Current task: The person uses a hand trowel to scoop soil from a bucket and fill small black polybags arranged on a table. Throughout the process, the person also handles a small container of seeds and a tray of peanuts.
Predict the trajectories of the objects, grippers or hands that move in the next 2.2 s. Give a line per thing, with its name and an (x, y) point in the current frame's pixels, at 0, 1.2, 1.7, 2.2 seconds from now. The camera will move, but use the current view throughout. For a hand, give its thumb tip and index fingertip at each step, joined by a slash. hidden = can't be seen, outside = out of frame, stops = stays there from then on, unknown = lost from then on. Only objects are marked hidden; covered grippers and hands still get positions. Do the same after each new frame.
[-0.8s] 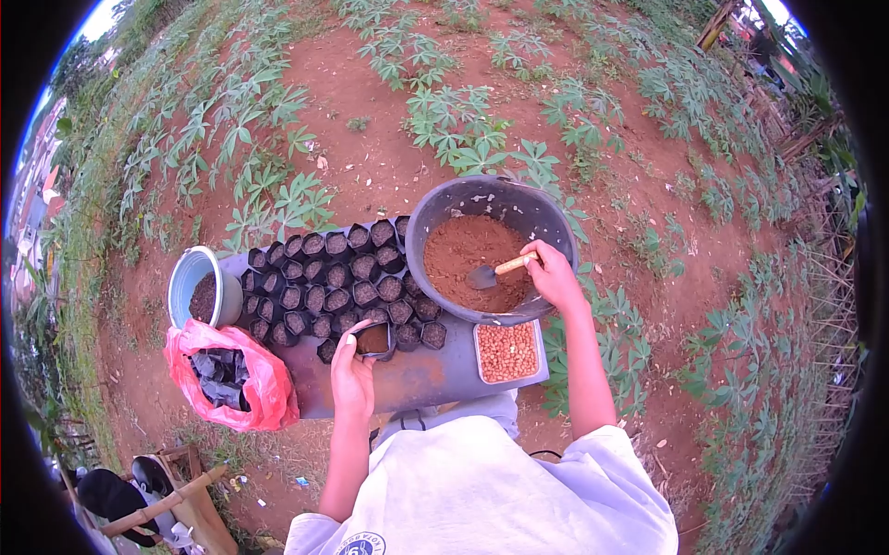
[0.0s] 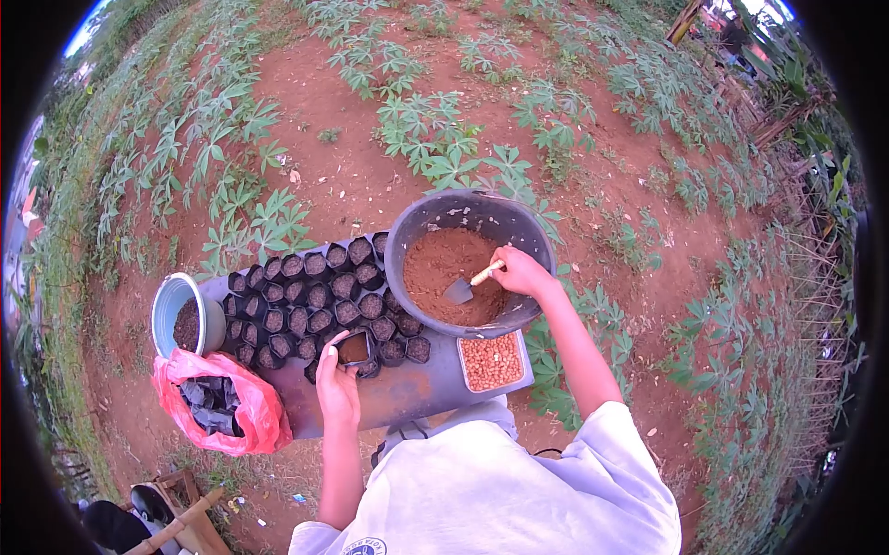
small black polybag with reddish soil: (353, 350) (384, 330) (365, 339) (370, 331)
left hand: (329, 348)/(343, 332) (360, 329)/(372, 313) (341, 341)/(354, 322) (347, 328)/(363, 312)

